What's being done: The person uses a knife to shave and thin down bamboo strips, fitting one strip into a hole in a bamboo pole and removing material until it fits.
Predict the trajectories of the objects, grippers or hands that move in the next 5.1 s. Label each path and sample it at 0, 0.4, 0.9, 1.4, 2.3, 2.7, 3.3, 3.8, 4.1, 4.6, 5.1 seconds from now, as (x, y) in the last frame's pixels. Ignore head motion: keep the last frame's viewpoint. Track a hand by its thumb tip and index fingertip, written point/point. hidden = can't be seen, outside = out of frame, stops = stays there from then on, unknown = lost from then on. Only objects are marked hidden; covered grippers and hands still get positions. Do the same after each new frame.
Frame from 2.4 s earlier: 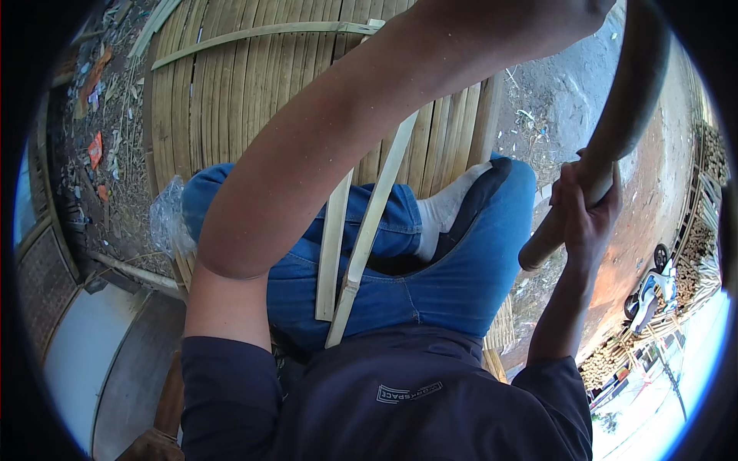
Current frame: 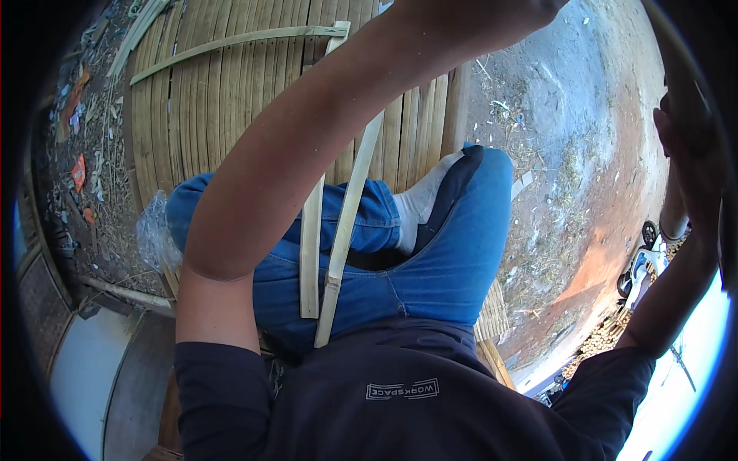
machete with black handle: hidden outside hidden hidden (181, 202) (236, 218) (325, 258) (332, 222) (340, 219) (353, 206) (337, 182)
bamboo pole with hole: hidden (553, 134) (465, 113) (509, 170) (481, 172) (476, 180) (495, 172) (491, 176) (474, 175) (474, 177) (477, 181)
flat bamboo strip: (352, 202) (352, 202) (354, 251) (393, 268) (386, 261) (384, 266) (408, 260) (405, 258) (390, 263) stops

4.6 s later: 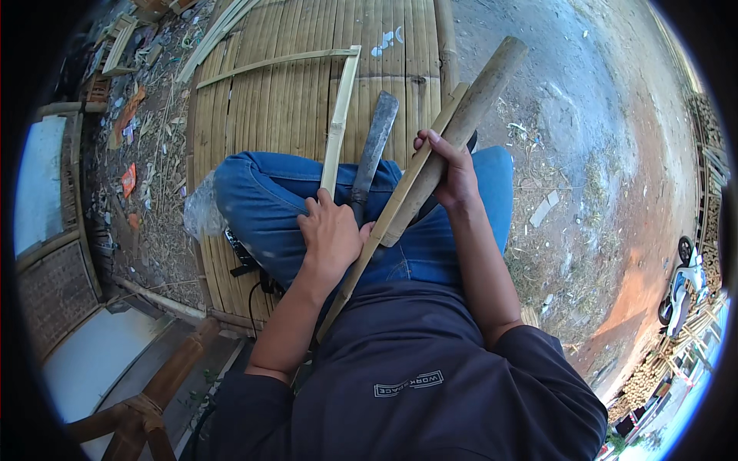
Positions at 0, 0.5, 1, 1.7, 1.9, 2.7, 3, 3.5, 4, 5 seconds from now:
machete with black handle: (366, 179) (351, 157) (342, 124) (355, 133) (348, 134) (359, 145) (358, 149) (353, 152) (341, 149) (328, 148)
bamboo pole with hole: (454, 136) (457, 138) (467, 109) (447, 107) (441, 105) (442, 103) (435, 99) (430, 105) (428, 105) (420, 106)
flat bamboo strip: (392, 207) (391, 204) (392, 183) (380, 163) (374, 169) (407, 107) (418, 83) (409, 96) (397, 112) (377, 156)
left hand: (367, 226)/(340, 221) (346, 199)/(324, 192) (356, 170)/(352, 178) (376, 191)/(377, 186) (370, 196)/(364, 186) (378, 211)/(373, 201) (379, 220)/(374, 206) (375, 218)/(378, 204) (363, 212)/(368, 203) (343, 207)/(359, 199)
right hand: (432, 134)/(421, 132) (433, 133)/(423, 132) (430, 110)/(428, 109) (392, 139)/(392, 122) (382, 146)/(387, 124) (386, 140)/(396, 121) (382, 144)/(386, 130) (383, 148)/(377, 137) stops

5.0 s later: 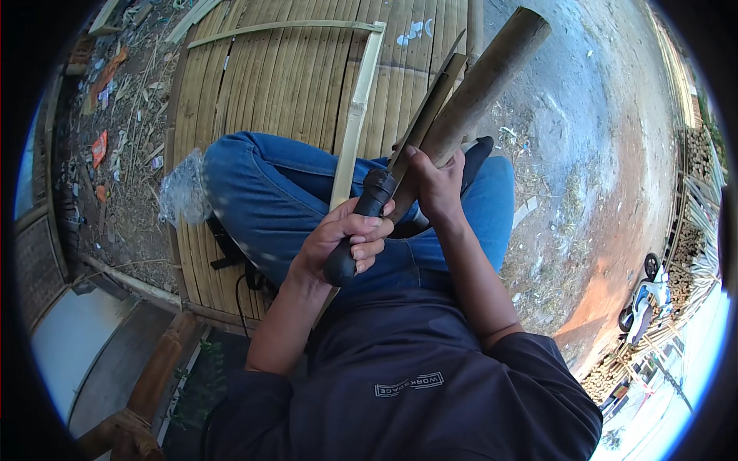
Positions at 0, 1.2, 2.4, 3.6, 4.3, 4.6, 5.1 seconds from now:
machete with black handle: (391, 161) (386, 160) (252, 76) (286, 79) stops
bamboo pole with hole: (459, 115) (454, 109) (467, 128) (466, 120) (569, 145) (582, 155) (605, 166)
flat bamboo strip: (402, 159) (400, 144) (396, 195) (394, 191) (417, 183) (449, 202) (456, 249)
left hand: (371, 217)/(386, 208) (349, 230)/(365, 223) (273, 95)/(272, 101) (422, 146)/(430, 137) (433, 183)/(448, 187) (455, 209)/(462, 215) (454, 258)/(464, 261)
right hand: (408, 148)/(408, 141) (391, 156)/(399, 137) (431, 142)/(425, 131) (429, 146)/(423, 133) (520, 169)/(537, 162) (531, 178)/(546, 164) (536, 201)/(560, 170)

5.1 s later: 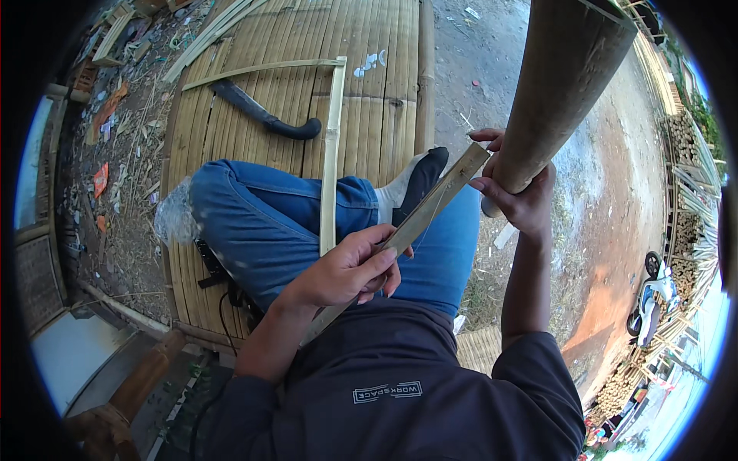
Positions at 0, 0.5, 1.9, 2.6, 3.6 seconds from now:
bamboo pole with hole: (534, 133) (440, 155) (493, 185) (488, 179) (479, 181)
flat bamboo strip: (398, 240) (397, 266) (387, 273) (388, 278) (388, 280)
left hand: (396, 248)/(410, 252) (405, 269)/(412, 278) (396, 275)/(400, 253) (399, 277)/(402, 256) (400, 278)/(400, 259)
right hand: (469, 183)/(489, 148) (468, 209)/(474, 166) (457, 233)/(460, 190) (455, 222)/(460, 206) (449, 227)/(451, 208)

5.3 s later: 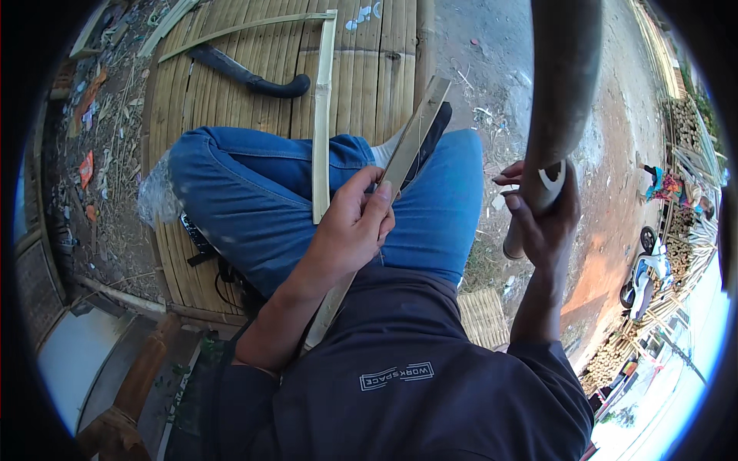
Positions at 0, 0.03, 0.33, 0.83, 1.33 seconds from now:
bamboo pole with hole: (549, 144) (581, 154) (590, 168) (462, 135) (453, 139)
left hand: (390, 182)/(398, 198) (390, 182)/(398, 197) (387, 184)/(394, 198) (400, 175)/(404, 190) (394, 170)/(401, 175)
right hand: (504, 193)/(539, 153) (523, 189)/(559, 154) (530, 186)/(553, 170) (506, 191)/(511, 168) (492, 179)/(504, 156)

